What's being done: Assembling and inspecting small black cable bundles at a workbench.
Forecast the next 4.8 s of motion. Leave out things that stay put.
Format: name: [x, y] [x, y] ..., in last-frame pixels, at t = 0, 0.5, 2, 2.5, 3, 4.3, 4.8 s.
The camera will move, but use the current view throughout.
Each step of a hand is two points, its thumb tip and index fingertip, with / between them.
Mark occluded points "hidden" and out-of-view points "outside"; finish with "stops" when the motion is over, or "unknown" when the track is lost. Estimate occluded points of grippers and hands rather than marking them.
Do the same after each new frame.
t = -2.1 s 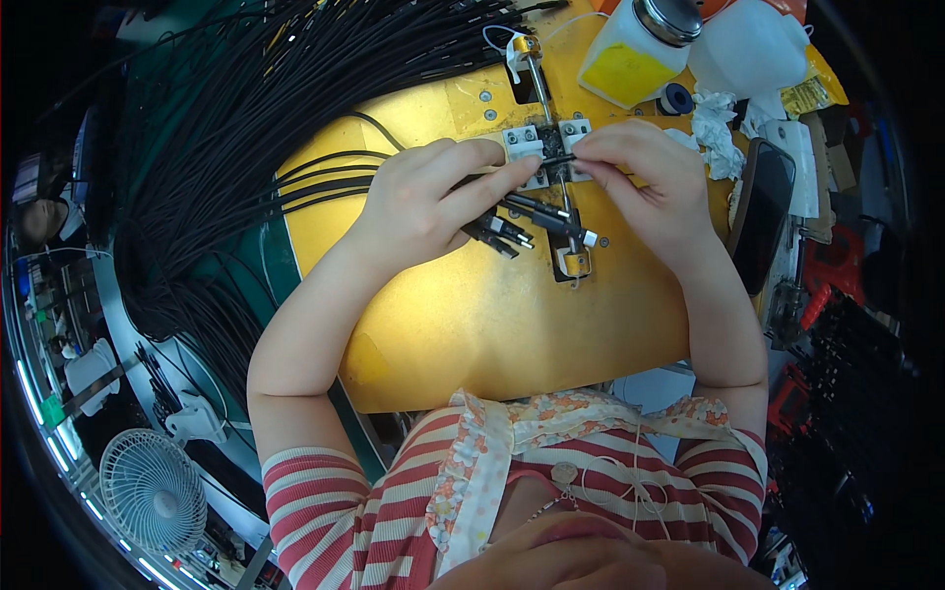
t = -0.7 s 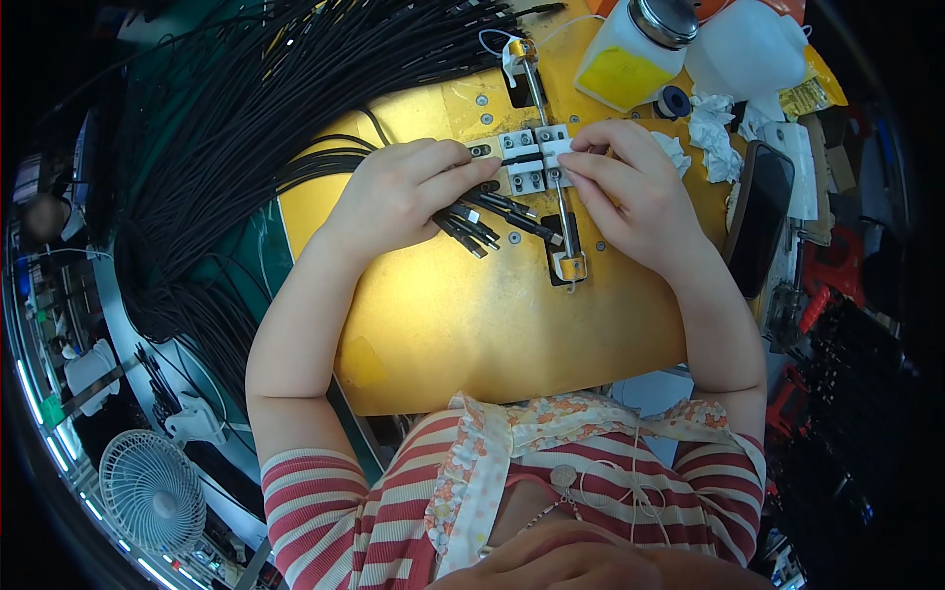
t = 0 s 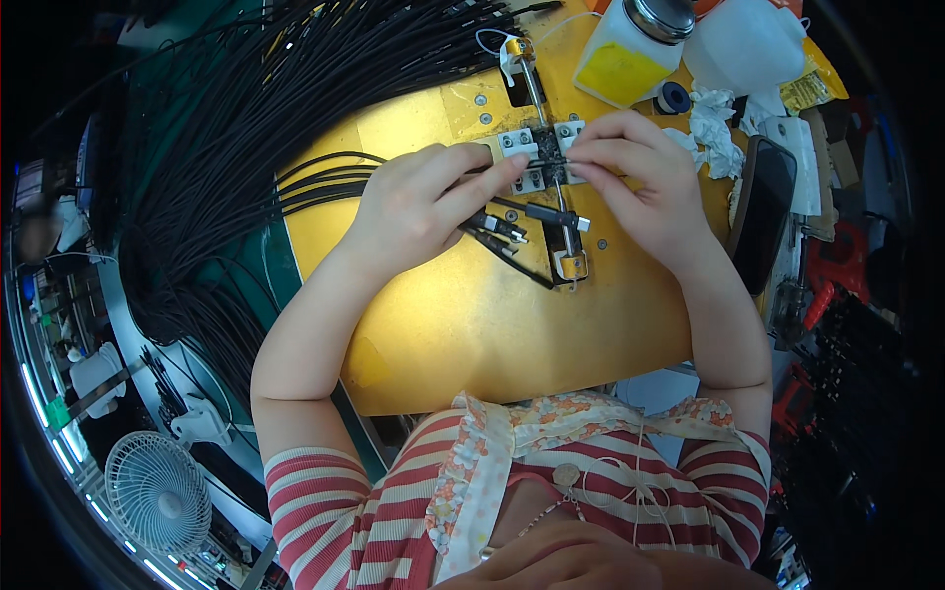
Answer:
left hand: [483, 199]/[525, 167] [475, 188]/[522, 159] [443, 200]/[528, 157] [463, 191]/[525, 157] [466, 189]/[517, 156] [486, 186]/[522, 152] [472, 197]/[527, 156]

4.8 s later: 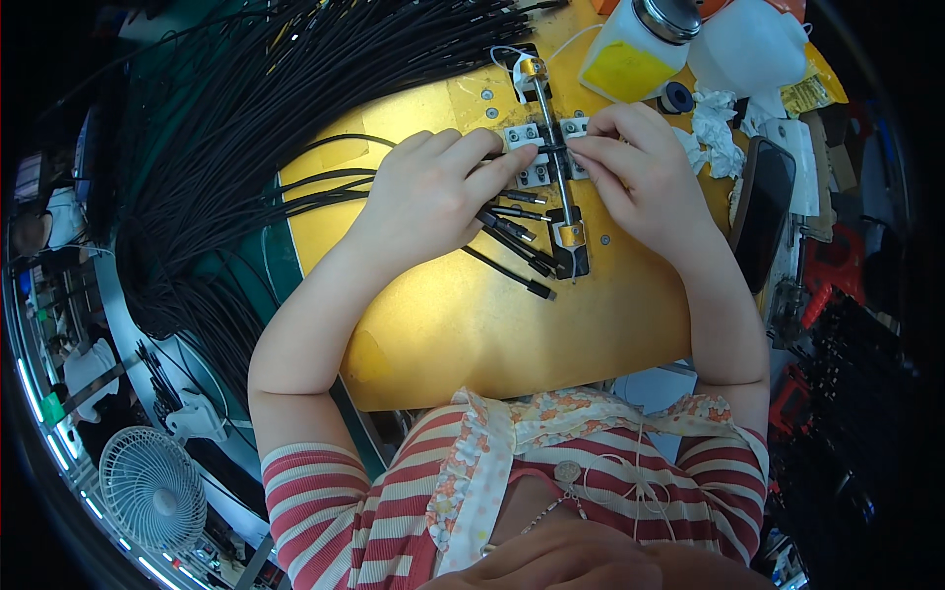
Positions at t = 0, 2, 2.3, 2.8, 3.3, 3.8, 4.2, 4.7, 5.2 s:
small bundle of black cables: [481, 215] [486, 225] [483, 224] [485, 227] [474, 221] [470, 227] [473, 230] [470, 225] [446, 234]
left hand: [476, 192]/[533, 152] [485, 199]/[535, 156] [474, 197]/[529, 156] [487, 196]/[527, 158] [470, 182]/[513, 142] [473, 185]/[530, 151] [445, 188]/[524, 155] [480, 183]/[525, 152] [466, 192]/[518, 158]
right hand: [585, 160]/[586, 151] [583, 160]/[581, 149] [581, 159]/[582, 149] [563, 205]/[557, 193] [586, 168]/[584, 151] [570, 152]/[575, 147] [571, 157]/[577, 153] [580, 167]/[576, 155] [647, 152]/[651, 137]

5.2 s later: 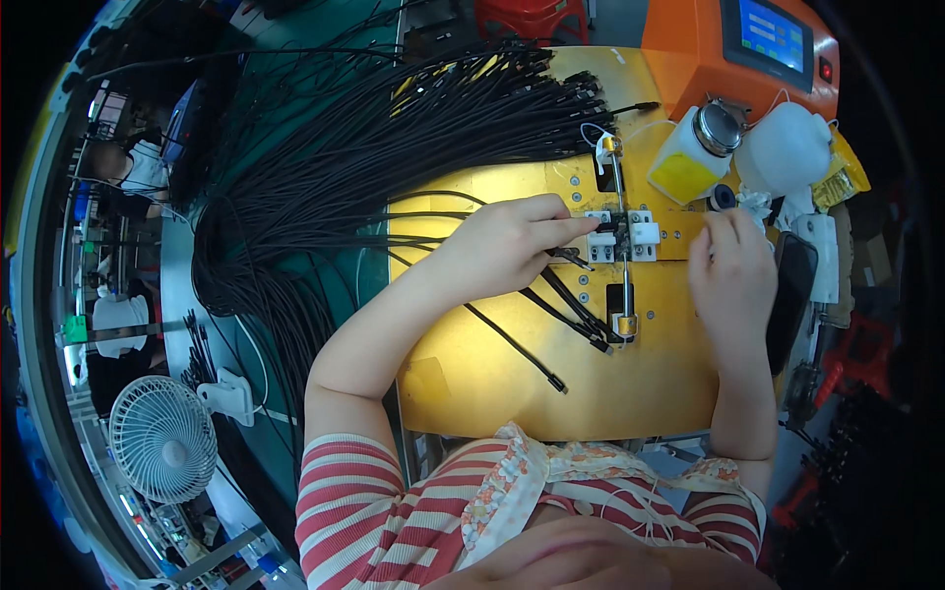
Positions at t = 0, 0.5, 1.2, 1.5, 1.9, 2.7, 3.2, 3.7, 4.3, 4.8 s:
small bundle of black cables: [524, 283] [545, 283] [545, 290] [560, 297] [559, 298] [554, 291] [552, 291] [545, 288] [475, 347] [463, 326]
crumpled white tissue: [719, 236] [658, 236] [705, 233] [724, 232] [724, 232] [724, 232] [724, 232] [724, 232] [710, 229] [662, 200]
left hand: [546, 252]/[592, 231] [504, 349]/[538, 356] [566, 289]/[576, 265] [589, 280]/[602, 251] [588, 286]/[593, 268] [556, 245]/[598, 228] [561, 245]/[598, 230] [556, 239]/[593, 227] [513, 413]/[513, 399] [530, 399]/[534, 385]
right hand: [692, 238]/[697, 225] [660, 244]/[665, 231] [671, 224]/[688, 210] [619, 282]/[624, 268] [625, 283]/[623, 276] [634, 231]/[638, 227] [639, 243]/[642, 236] [636, 252]/[636, 236] [703, 240]/[706, 223] [658, 209]/[668, 202]

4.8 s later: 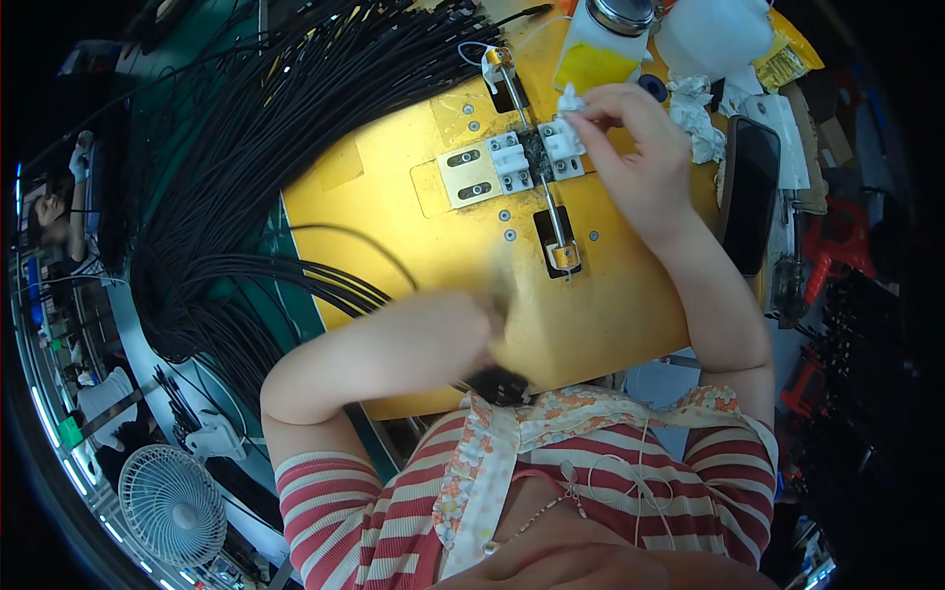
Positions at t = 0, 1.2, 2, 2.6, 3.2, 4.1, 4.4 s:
small bundle of black cables: [387, 310] [425, 341] stops
small bundle of black cables: hidden hidden [345, 91] [318, 92] [463, 214] [481, 219] [478, 218]
crumpled white tissue: [570, 109] [681, 108] [695, 177] stops
left hand: [485, 364]/[487, 347] [377, 139]/[366, 121] [352, 95]/[347, 99] [290, 118]/[280, 111] [468, 198]/[479, 165] [474, 199]/[512, 158] [469, 202]/[507, 160]
right hand: [573, 121]/[583, 111] [649, 110]/[666, 117] [577, 273]/[562, 225] [563, 265]/[568, 213] [543, 320]/[556, 267] [551, 154]/[556, 147] [551, 156]/[555, 149]

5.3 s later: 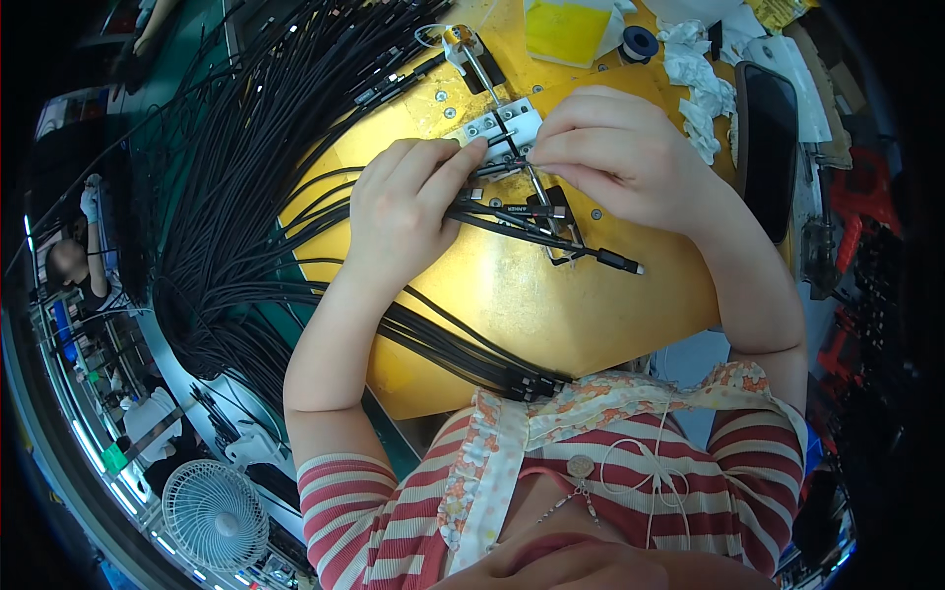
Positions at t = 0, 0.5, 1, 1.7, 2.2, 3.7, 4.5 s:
small bundle of black cables: [461, 209] [455, 249] [459, 211] [458, 212] [449, 221] [456, 214] [457, 303]
left hand: [455, 186]/[480, 145] [468, 217]/[476, 188] [447, 189]/[493, 141] [447, 196]/[488, 142] [445, 198]/[475, 152] [445, 192]/[488, 144] [442, 291]/[489, 250]
right hand: [548, 173]/[545, 161] [535, 191]/[528, 181] [533, 134]/[535, 122] [567, 188]/[568, 183] [550, 165]/[539, 146] [547, 144]/[547, 135] [527, 213]/[521, 200]

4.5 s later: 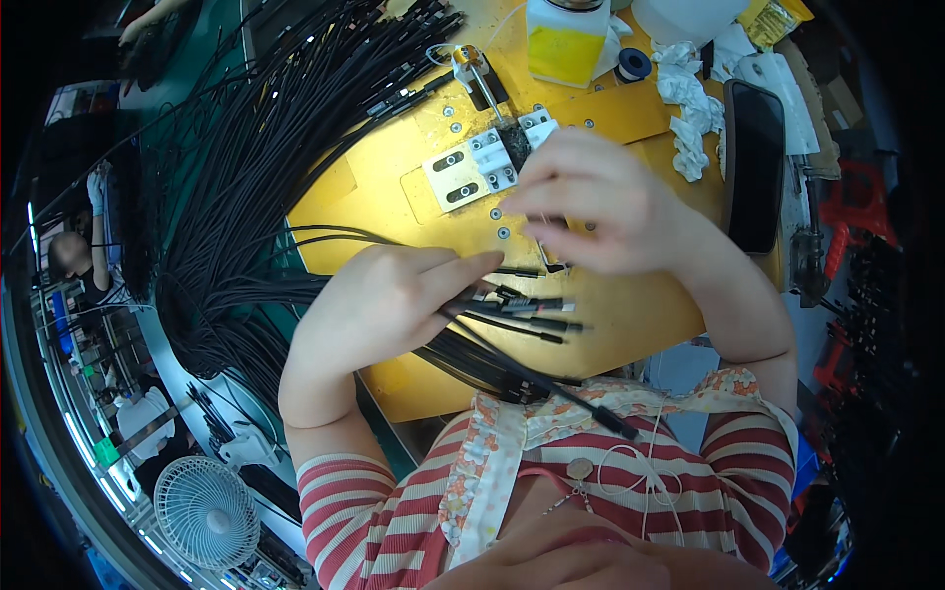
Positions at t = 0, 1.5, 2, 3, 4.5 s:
small bundle of black cables: [458, 305] [459, 259] [464, 226] stops
left hand: [444, 294]/[490, 256] [484, 228]/[479, 209] [453, 199]/[495, 154] [457, 202]/[494, 155] [451, 217]/[495, 152]
right hand: [526, 221]/[521, 208] [554, 208]/[546, 207] [538, 149]/[535, 141] [554, 192]/[550, 179] [550, 186]/[561, 174]

